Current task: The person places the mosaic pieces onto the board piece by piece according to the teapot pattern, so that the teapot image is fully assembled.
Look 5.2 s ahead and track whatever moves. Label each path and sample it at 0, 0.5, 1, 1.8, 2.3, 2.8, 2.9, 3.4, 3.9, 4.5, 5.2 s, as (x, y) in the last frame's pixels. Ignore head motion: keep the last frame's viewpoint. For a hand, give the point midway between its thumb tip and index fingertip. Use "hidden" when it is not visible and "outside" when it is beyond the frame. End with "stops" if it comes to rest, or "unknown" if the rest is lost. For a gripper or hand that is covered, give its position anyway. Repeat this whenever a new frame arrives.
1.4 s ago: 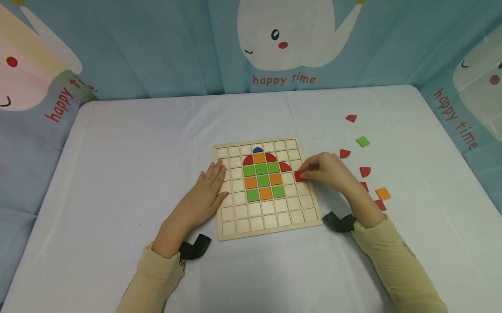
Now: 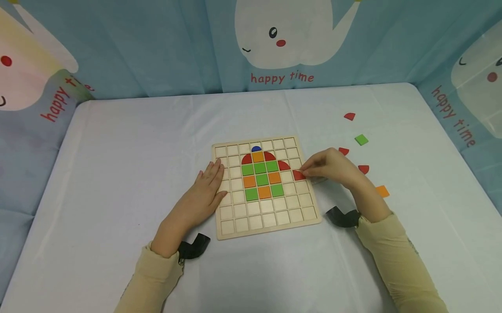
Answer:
right hand: (299, 173) (320, 162) (348, 158) (364, 161) (365, 164) (363, 167) (363, 168) (362, 170) (362, 170) (361, 170) (358, 168)

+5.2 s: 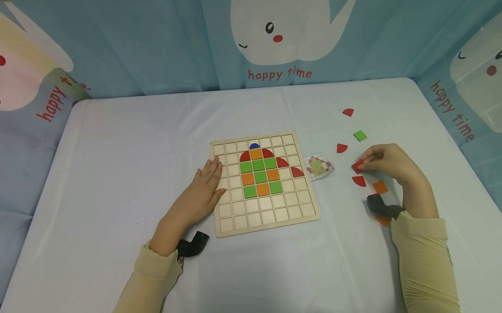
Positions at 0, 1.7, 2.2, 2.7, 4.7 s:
red quarter-circle tile: (358, 166) (341, 157) (332, 161) (315, 170) (299, 182)
right hand: (357, 164) (343, 153) (332, 158) (315, 168) (301, 179)

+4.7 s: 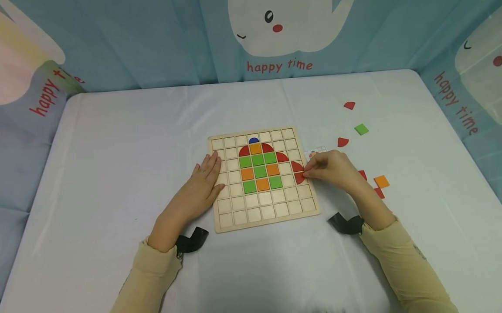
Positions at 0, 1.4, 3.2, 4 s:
red quarter-circle tile: (363, 175) (363, 175) (357, 177) (351, 177)
right hand: (301, 175) (346, 163) (356, 176) (382, 177)

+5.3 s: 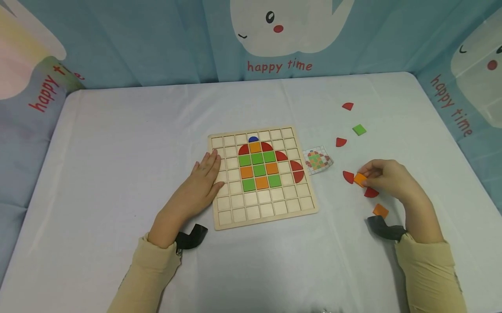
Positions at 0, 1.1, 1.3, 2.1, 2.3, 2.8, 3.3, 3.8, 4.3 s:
orange square tile: (360, 179) (360, 179) (361, 176) (344, 185) (333, 187) (294, 195) (269, 200) (253, 200) (251, 198)
right hand: (358, 179) (357, 181) (359, 179) (343, 184) (333, 186) (294, 194) (268, 199) (253, 199) (250, 198)

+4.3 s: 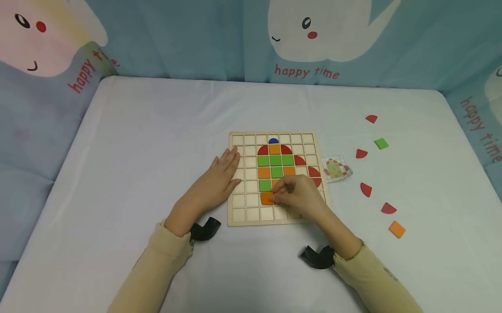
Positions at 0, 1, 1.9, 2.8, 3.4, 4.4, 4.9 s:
right hand: (267, 198) (267, 199) (295, 184) (355, 157) (374, 149) (383, 141) (381, 140)

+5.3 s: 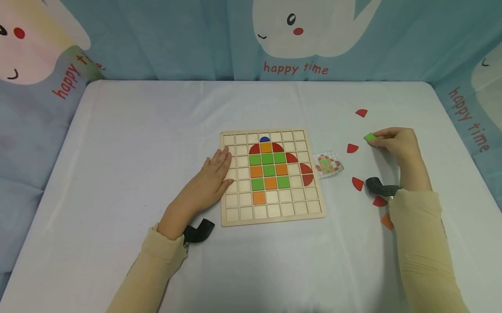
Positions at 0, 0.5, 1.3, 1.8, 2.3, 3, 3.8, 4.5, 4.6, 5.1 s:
green square tile: (370, 138) (371, 138) (373, 134) (366, 131) (357, 132) (330, 142) (310, 155) (289, 169) (286, 172) (277, 185)
right hand: (371, 137) (369, 137) (373, 130) (366, 128) (358, 128) (330, 140) (310, 152) (290, 167) (287, 171) (276, 183)

